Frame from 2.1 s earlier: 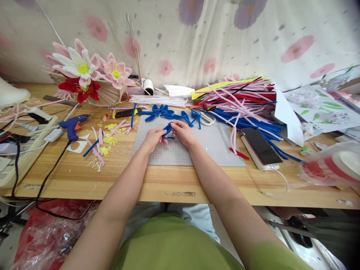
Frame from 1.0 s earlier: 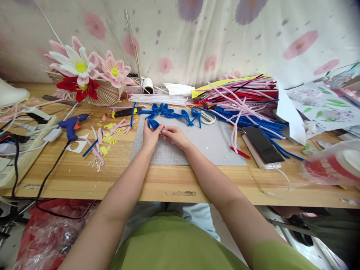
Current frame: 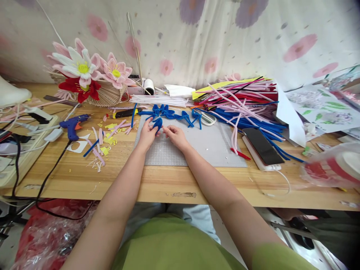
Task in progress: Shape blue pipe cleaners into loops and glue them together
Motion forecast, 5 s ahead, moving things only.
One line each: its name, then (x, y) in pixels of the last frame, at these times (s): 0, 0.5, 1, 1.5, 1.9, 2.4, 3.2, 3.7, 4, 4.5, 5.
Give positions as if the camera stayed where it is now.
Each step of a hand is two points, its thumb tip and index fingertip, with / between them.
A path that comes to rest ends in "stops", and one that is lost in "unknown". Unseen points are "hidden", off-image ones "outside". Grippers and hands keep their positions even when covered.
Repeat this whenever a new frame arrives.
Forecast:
blue pipe cleaner petal: (158, 124) (161, 130) (165, 131) (165, 129) stops
left hand: (160, 126)/(155, 118) (161, 127)/(157, 125) (165, 132)/(165, 129) (164, 133)/(166, 128) (165, 132)/(167, 129) (164, 131)/(165, 127) stops
right hand: (162, 128)/(164, 134) (164, 133)/(166, 135) (164, 135)/(166, 130) (166, 132)/(167, 129) stops

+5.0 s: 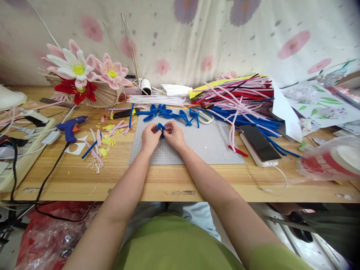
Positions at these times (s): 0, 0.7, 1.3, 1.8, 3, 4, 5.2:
left hand: (160, 130)/(160, 128) (160, 130)/(161, 129) (160, 130)/(162, 129) (160, 130)/(160, 129) (155, 123)/(152, 123) (164, 124)/(158, 130) (160, 124)/(156, 129)
right hand: (164, 131)/(165, 127) (164, 132)/(164, 128) (165, 130)/(164, 128) (165, 130)/(164, 128) (163, 128)/(165, 124) (160, 132)/(162, 135) (162, 134)/(165, 136)

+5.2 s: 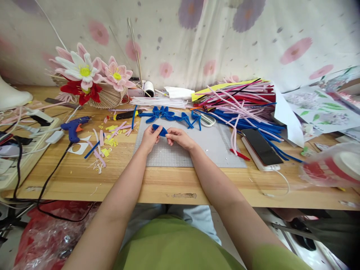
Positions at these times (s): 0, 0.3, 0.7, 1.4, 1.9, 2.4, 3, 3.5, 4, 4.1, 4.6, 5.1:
blue pipe cleaner petal: (161, 131) (160, 132) (160, 133) (158, 133) (157, 132) (157, 133) (157, 132) (159, 127) (174, 123) (176, 124) (171, 122) (181, 121)
left hand: (163, 126)/(158, 130) (162, 125)/(160, 130) (160, 126)/(158, 131) (154, 130)/(152, 127) (153, 127)/(153, 125) (161, 130)/(158, 128) (164, 131)/(159, 127) (158, 122)/(157, 120) (174, 120)/(174, 117) (178, 120)/(178, 120) (169, 117)/(165, 114) (183, 125)/(178, 117)
right hand: (165, 136)/(168, 138) (165, 136)/(167, 138) (164, 137)/(165, 139) (163, 136)/(165, 140) (161, 139)/(161, 140) (161, 140)/(160, 140) (161, 139)/(160, 139) (183, 125)/(187, 118) (204, 121)/(207, 118) (199, 120)/(203, 118) (198, 122)/(200, 121) (190, 125)/(193, 120)

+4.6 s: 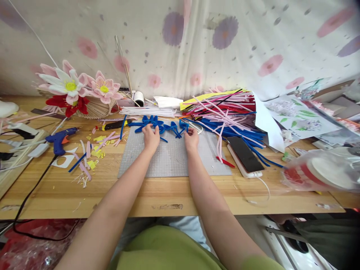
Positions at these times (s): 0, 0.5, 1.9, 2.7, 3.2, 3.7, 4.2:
blue pipe cleaner petal: (159, 132) (169, 130) (169, 131) (169, 131) (169, 131) hidden hidden
short V-folded blue pipe cleaner: (134, 124) (134, 124) (134, 124) (136, 124) (133, 119) (149, 137) (158, 148)
left hand: (158, 127)/(154, 125) (171, 135)/(166, 128) (165, 139)/(166, 127) (137, 130)/(139, 126) (132, 123)/(133, 123) (150, 139)/(153, 140) (155, 144)/(156, 139)
right hand: (185, 131)/(187, 130) (178, 135)/(181, 130) (187, 127)/(185, 133) (181, 129)/(180, 136) (182, 128)/(181, 134) (165, 137)/(163, 135) (189, 128)/(186, 125)

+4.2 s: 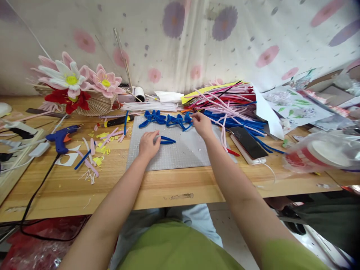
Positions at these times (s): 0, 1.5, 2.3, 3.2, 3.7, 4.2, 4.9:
long blue pipe cleaner: hidden hidden (179, 114) (161, 89) (161, 120) (162, 119) (162, 141)
short straight blue pipe cleaner: (126, 123) hidden (114, 126) stops
right hand: (193, 119)/(190, 117) (205, 117)/(202, 115) (192, 117)/(188, 115) (213, 105)/(212, 103) (180, 109)/(180, 109) (168, 112)/(170, 121) (165, 122)/(167, 128)

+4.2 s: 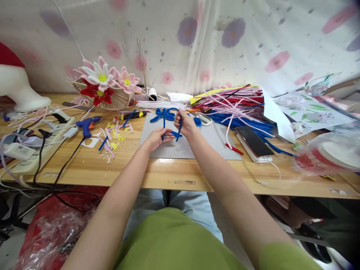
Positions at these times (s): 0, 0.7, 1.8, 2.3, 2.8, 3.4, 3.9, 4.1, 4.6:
long blue pipe cleaner: (171, 111) (170, 132) (167, 125) (167, 126) (168, 126) (169, 132) (169, 135) (169, 135) (162, 145)
left hand: (166, 129)/(170, 131) (170, 135)/(171, 137) (170, 135)/(171, 135) (171, 136)/(172, 136) (169, 136)/(168, 136) (166, 139)/(167, 139) (167, 142)/(167, 142) (167, 142)/(168, 142) (168, 134)/(168, 135)
right hand: (177, 106)/(179, 114) (174, 115)/(175, 121) (167, 128)/(172, 130) (166, 129)/(172, 130) (167, 131)/(163, 131) (175, 122)/(175, 121) (177, 119)/(177, 121) (177, 119)/(177, 121) (166, 125)/(166, 126)

